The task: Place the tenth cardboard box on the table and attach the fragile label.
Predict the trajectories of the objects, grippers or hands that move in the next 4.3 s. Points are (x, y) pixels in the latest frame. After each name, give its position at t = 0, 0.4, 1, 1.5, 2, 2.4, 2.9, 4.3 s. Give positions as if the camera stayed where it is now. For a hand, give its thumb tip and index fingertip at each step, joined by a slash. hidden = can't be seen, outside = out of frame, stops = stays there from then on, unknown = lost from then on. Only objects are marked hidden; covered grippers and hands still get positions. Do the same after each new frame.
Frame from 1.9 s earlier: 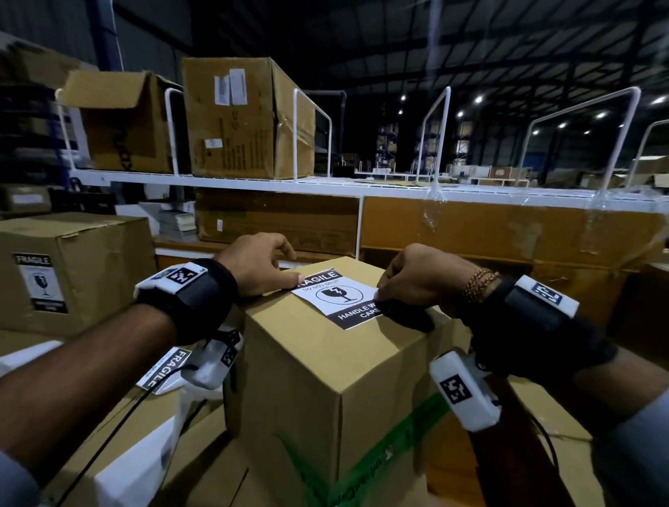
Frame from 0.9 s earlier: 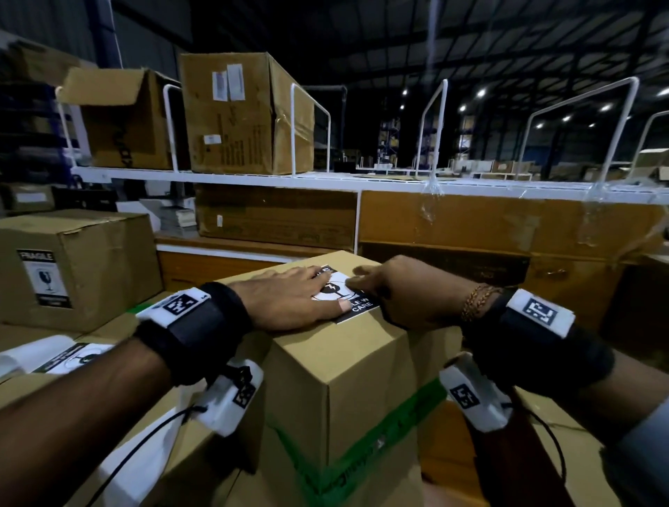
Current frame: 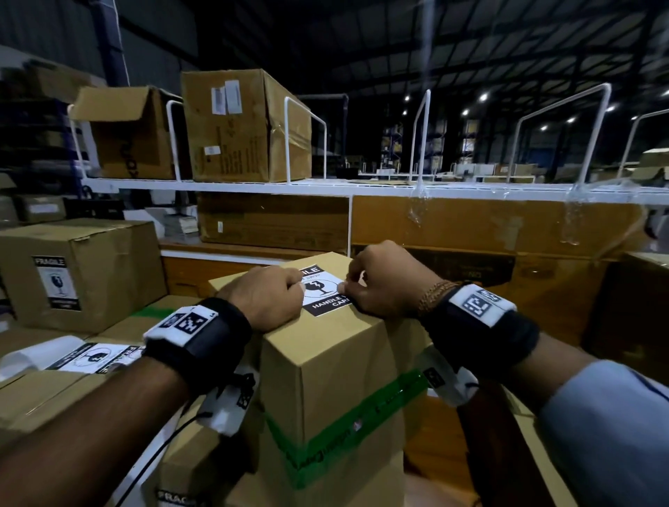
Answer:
left hand: (304, 281)/(302, 280) (332, 302)/(307, 275) (329, 311)/(315, 293) (330, 291)/(288, 239) (302, 287)/(291, 252) (294, 283)/(298, 257) (286, 282)/(300, 266) (285, 268)/(285, 247)
right hand: (337, 284)/(349, 288) (340, 281)/(320, 271) (343, 284)/(320, 267) (333, 284)/(319, 269) (344, 283)/(337, 279) (357, 291)/(346, 287) (341, 311)/(303, 305) (348, 291)/(337, 291)

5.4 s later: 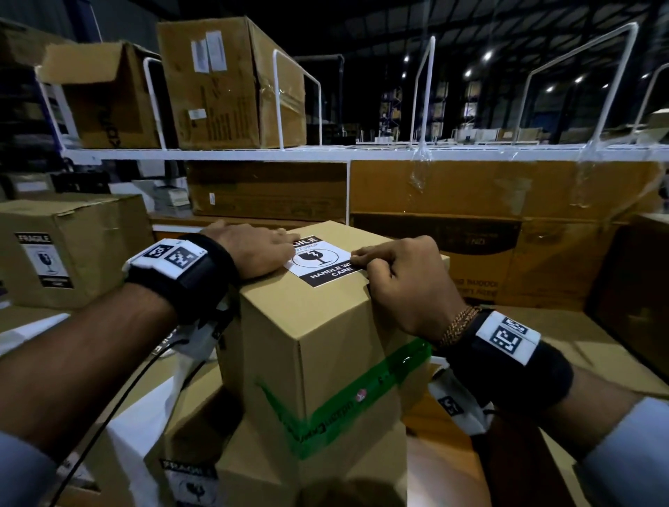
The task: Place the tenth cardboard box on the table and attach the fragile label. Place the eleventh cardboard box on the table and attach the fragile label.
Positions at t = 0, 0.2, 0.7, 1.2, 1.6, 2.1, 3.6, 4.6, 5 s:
cardboard box with green tape: (322, 332) (322, 332) (323, 330) (305, 231) (199, 234) (162, 235) (195, 266) (197, 254) (197, 254)
fragile label: (317, 259) (315, 258) (316, 257) (306, 217) (178, 244) (108, 254) (113, 269) hidden hidden
left hand: (294, 245)/(301, 230) (289, 235)/(256, 245) (258, 237)/(201, 247) (227, 186)/(158, 154) (47, 223)/outside (6, 236)/outside (75, 256)/(75, 217) (89, 220)/(106, 201) (258, 269)/(271, 249)
right hand: (373, 254)/(356, 254) (374, 254)/(358, 252) (372, 243)/(408, 238) (375, 241)/(439, 167) (199, 301)/(281, 225) (124, 289)/(178, 220) (150, 290)/(158, 248) (173, 275)/(196, 270) (321, 336)/(340, 333)

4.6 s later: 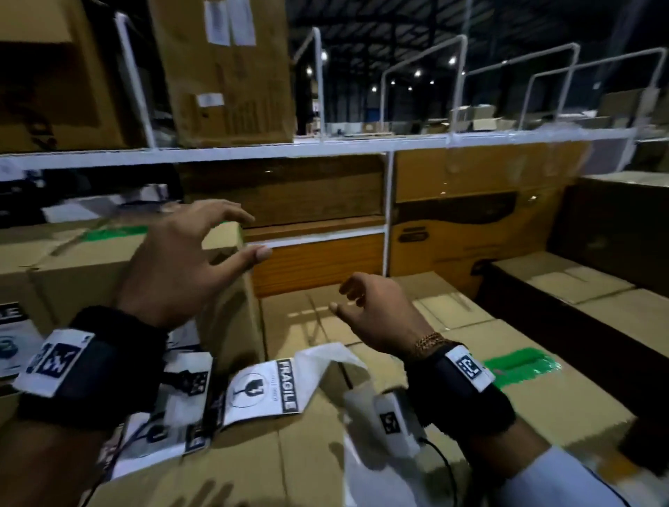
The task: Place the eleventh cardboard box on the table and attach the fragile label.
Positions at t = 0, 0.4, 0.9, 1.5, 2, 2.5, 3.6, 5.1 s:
cardboard box with clear tape: (632, 340) (632, 340) (632, 340) (630, 360) (639, 350) (666, 303) (668, 309) (475, 301)
left hand: (269, 249)/(252, 220) (571, 253)/(549, 233) outside outside/(631, 353) outside outside outside (612, 273)/(562, 222)
right hand: (329, 302)/(340, 289) (552, 307)/(551, 301) outside outside outside outside outside (659, 250)/(588, 199)

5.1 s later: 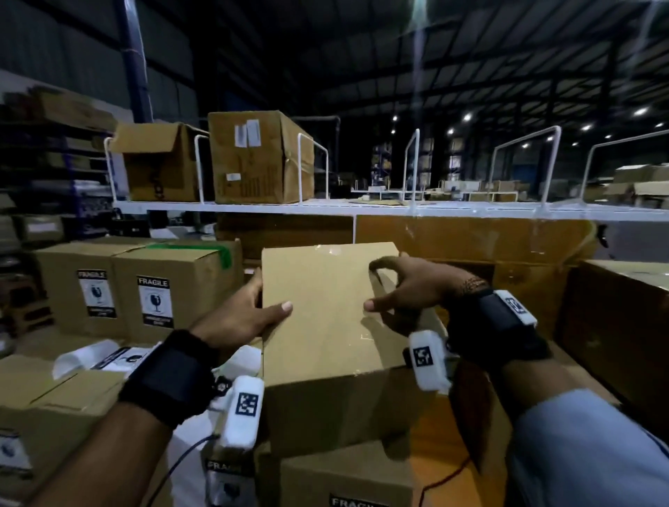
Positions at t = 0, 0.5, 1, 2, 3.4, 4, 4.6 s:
cardboard box with clear tape: (340, 340) (336, 354) (362, 352) stops
fragile label: hidden hidden (190, 357) (191, 361) (200, 371) stops
strip of labels on white backing paper: (225, 366) (225, 366) (212, 379) (234, 363) (239, 369) stops
left hand: (291, 307)/(287, 270) (258, 293)/(264, 284) (161, 352)/(169, 344) (198, 378)/(193, 376) (198, 384)/(190, 380) (203, 389)/(190, 378) (198, 391)/(194, 376)
right hand: (362, 307)/(371, 265) (322, 294)/(332, 300) (164, 322)/(175, 312) (199, 393)/(211, 363) (209, 393)/(212, 379) stops

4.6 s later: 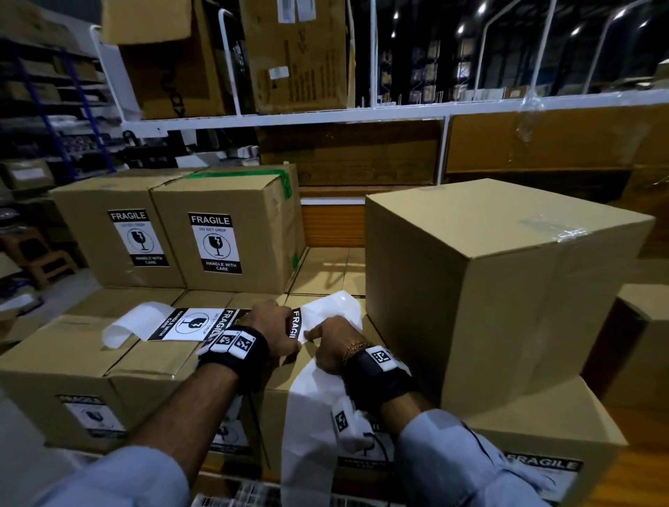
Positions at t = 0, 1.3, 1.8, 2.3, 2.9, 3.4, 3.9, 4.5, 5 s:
fragile label: (292, 324) (290, 318) (283, 316) (286, 317) (281, 321) (267, 317) (241, 301) (202, 282) (190, 276)
strip of labels on white backing paper: (324, 314) (324, 316) (320, 317) (316, 319) (311, 323) (296, 331) (286, 328) (273, 324) (269, 325)
left hand: (300, 344)/(289, 327) (283, 323)/(278, 330) (272, 319)/(269, 326) (277, 323)/(271, 327) (265, 324)/(263, 327) (241, 314)/(236, 321) (209, 297)/(205, 305) (154, 269)/(153, 283) (172, 238)/(174, 243)
right hand: (317, 347)/(307, 331) (321, 348)/(309, 330) (313, 348)/(308, 331) (310, 339)/(309, 319) (302, 337)/(308, 320) (305, 338)/(319, 322) (299, 336)/(319, 324) (300, 340)/(322, 322) (301, 328)/(320, 322)

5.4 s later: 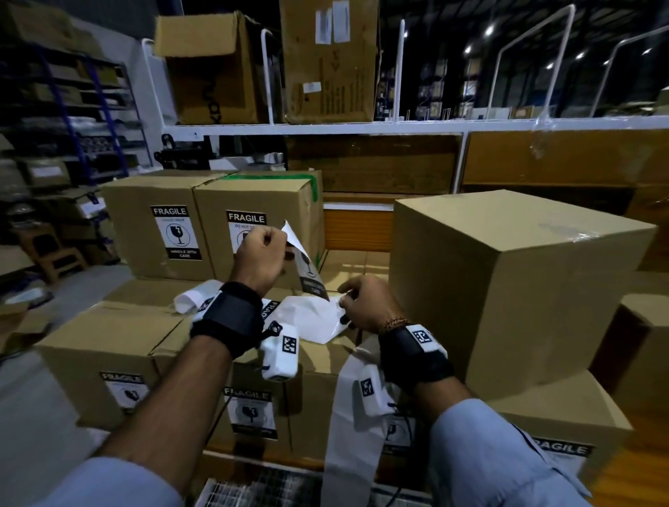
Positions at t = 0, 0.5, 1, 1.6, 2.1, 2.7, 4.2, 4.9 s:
cardboard box with clear tape: (510, 287) (510, 287) (510, 287) (510, 287) (490, 287) (522, 242) (587, 246) outside
fragile label: (303, 263) (336, 271) (359, 284) (482, 255) (591, 307) outside outside outside
left hand: (283, 230)/(287, 239) (313, 236)/(321, 244) (323, 238)/(335, 250) (420, 253)/(425, 251) (532, 342)/(454, 328) (547, 253)/(500, 237) outside/(639, 131) outside
right hand: (345, 299)/(342, 291) (343, 295)/(347, 287) (386, 299)/(380, 293) (523, 283)/(514, 288) (633, 330)/(621, 318) outside outside outside

